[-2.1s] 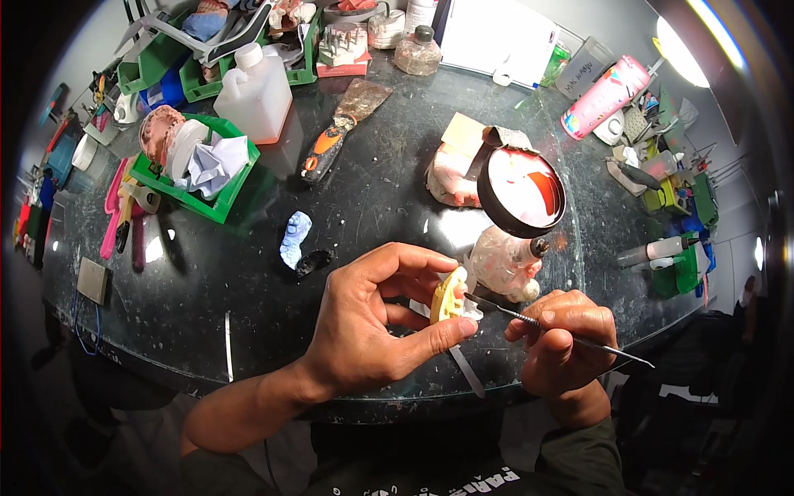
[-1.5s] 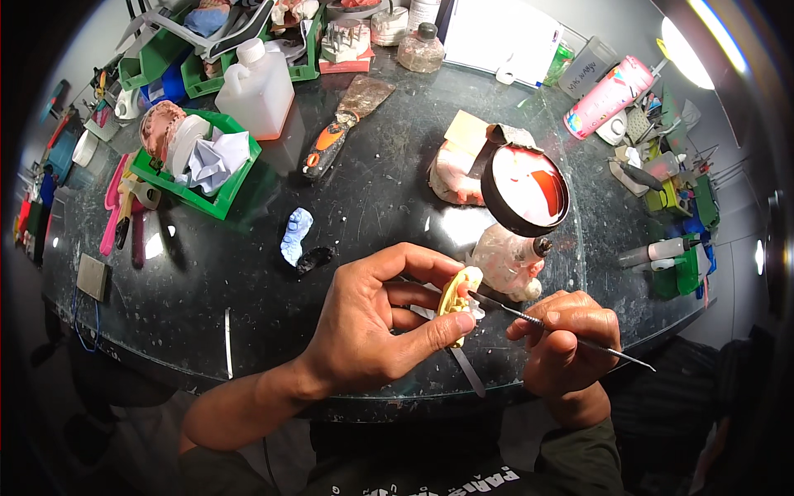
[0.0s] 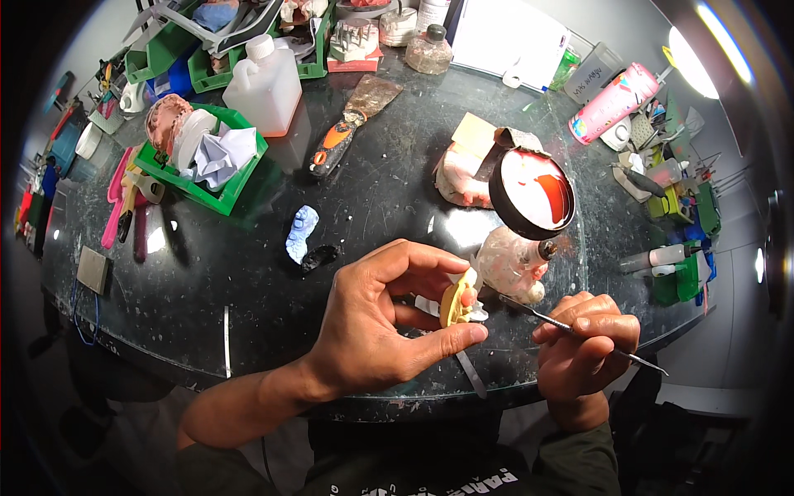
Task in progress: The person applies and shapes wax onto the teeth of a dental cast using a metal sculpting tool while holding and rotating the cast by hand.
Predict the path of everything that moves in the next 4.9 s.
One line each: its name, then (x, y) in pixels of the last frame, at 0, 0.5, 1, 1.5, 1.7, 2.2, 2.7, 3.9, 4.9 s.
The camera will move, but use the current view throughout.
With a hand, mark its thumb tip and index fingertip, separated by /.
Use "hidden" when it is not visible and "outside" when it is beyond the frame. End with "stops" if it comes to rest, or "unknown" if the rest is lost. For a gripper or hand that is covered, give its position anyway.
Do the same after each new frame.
yellow dental cast: (458, 300) (449, 293) (446, 292) (440, 288) (438, 285) (440, 286) (449, 290) stops
metal wax sculpting tool: (583, 335) (567, 327) (566, 326) (576, 325) (612, 315) (613, 316) (538, 343) (521, 350) (524, 348)
left hand: (475, 330)/(463, 265) (467, 324)/(454, 259) (465, 323)/(452, 259) (461, 308)/(446, 250) (457, 302)/(444, 248) (449, 299)/(449, 257) (454, 305)/(453, 258) (461, 311)/(452, 266) (461, 310)/(453, 264)
right hand: (589, 354)/(586, 315) (569, 336)/(562, 306) (566, 328)/(559, 305) (570, 322)/(571, 300) (609, 313)/(611, 288) (603, 306)/(607, 281) (531, 336)/(538, 332) (514, 339)/(517, 339) (516, 337)/(519, 336)

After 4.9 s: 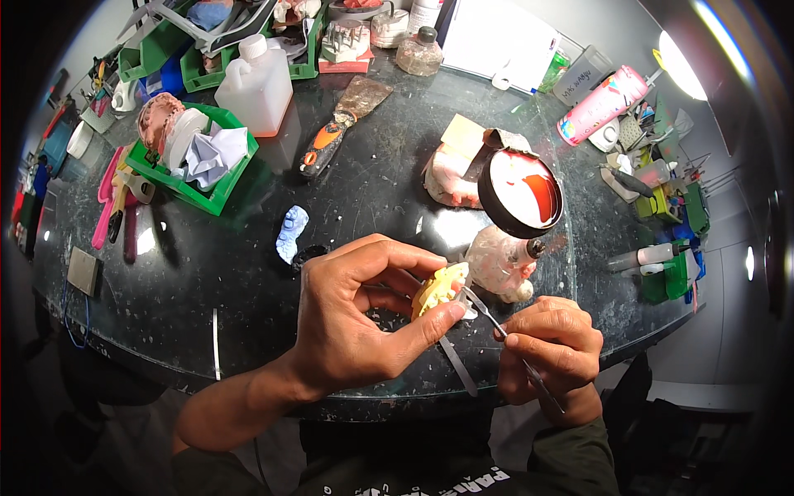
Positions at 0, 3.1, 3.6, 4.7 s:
metal wax sculpting tool: (514, 345) (517, 345) (565, 324) (513, 342)
right hand: (506, 335)/(508, 332) (505, 336)/(513, 328) (558, 307)/(565, 293) (502, 333)/(509, 329)

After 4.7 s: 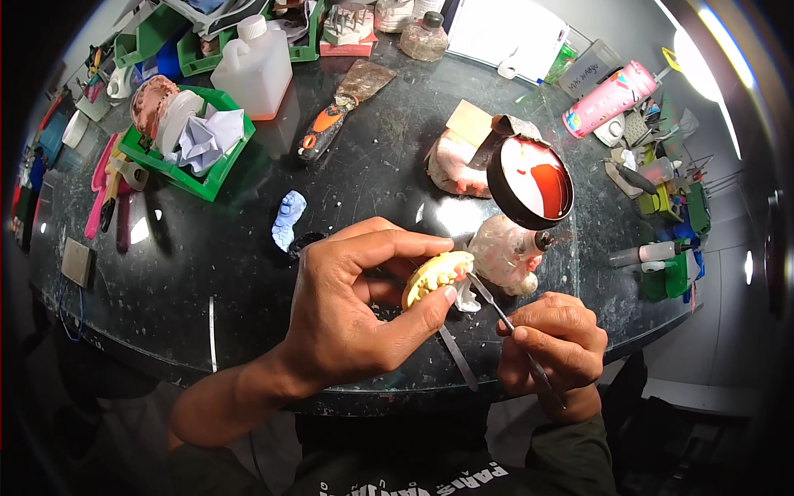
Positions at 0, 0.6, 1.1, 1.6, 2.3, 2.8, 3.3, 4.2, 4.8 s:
metal wax sculpting tool: (519, 337) (515, 335) (509, 338) (517, 335) (517, 337) (517, 337) (515, 335) (515, 335) (580, 330)
right hand: (507, 328)/(516, 325) (503, 325)/(512, 324) (498, 328)/(506, 328) (505, 324)/(514, 322) (505, 326)/(516, 321) (502, 330)/(517, 319) (500, 329)/(517, 318) (501, 326)/(516, 318) (570, 297)/(583, 285)

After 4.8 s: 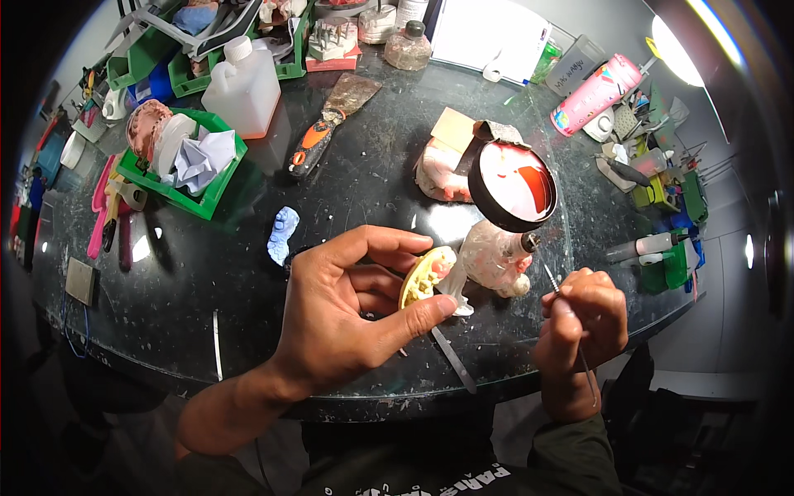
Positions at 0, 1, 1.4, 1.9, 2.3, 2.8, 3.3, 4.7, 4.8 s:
yellow dental cast: (426, 275) (422, 283) (426, 294) (423, 290) (423, 284) (427, 282) (420, 293) stops
metal wax sculpting tool: (572, 329) (538, 313) (519, 337) (517, 345) (556, 325) (580, 315) (514, 343) stops
left hand: (442, 306)/(428, 246) (427, 289)/(440, 252) (426, 296)/(435, 271) (426, 297)/(434, 271) (422, 295)/(431, 263) (426, 288)/(427, 252) (419, 286)/(430, 267) (414, 288)/(428, 275) (415, 289)/(429, 275)
right hand: (560, 297)/(572, 284) (525, 312)/(537, 301) (510, 326)/(518, 319) (508, 334)/(513, 329) (547, 312)/(558, 300) (572, 292)/(581, 286) (501, 340)/(511, 332) stops

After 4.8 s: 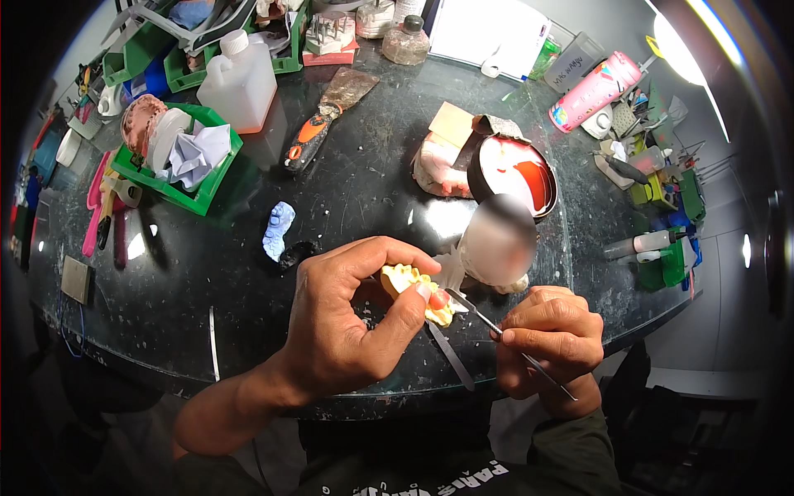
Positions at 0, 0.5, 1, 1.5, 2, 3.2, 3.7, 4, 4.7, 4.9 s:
metal wax sculpting tool: (511, 341) (585, 307) (522, 337) (519, 340) (515, 342) stops
left hand: (414, 285)/(428, 270) (424, 279)/(406, 249) (424, 266)/(428, 225) (429, 261)/(424, 231) stops
right hand: (500, 331)/(505, 327) (577, 289)/(587, 283) (512, 327)/(520, 321) (506, 332)/(512, 326) (500, 336)/(505, 330) (501, 335)/(506, 329) (496, 341)/(502, 329) (498, 335)/(503, 327) stops

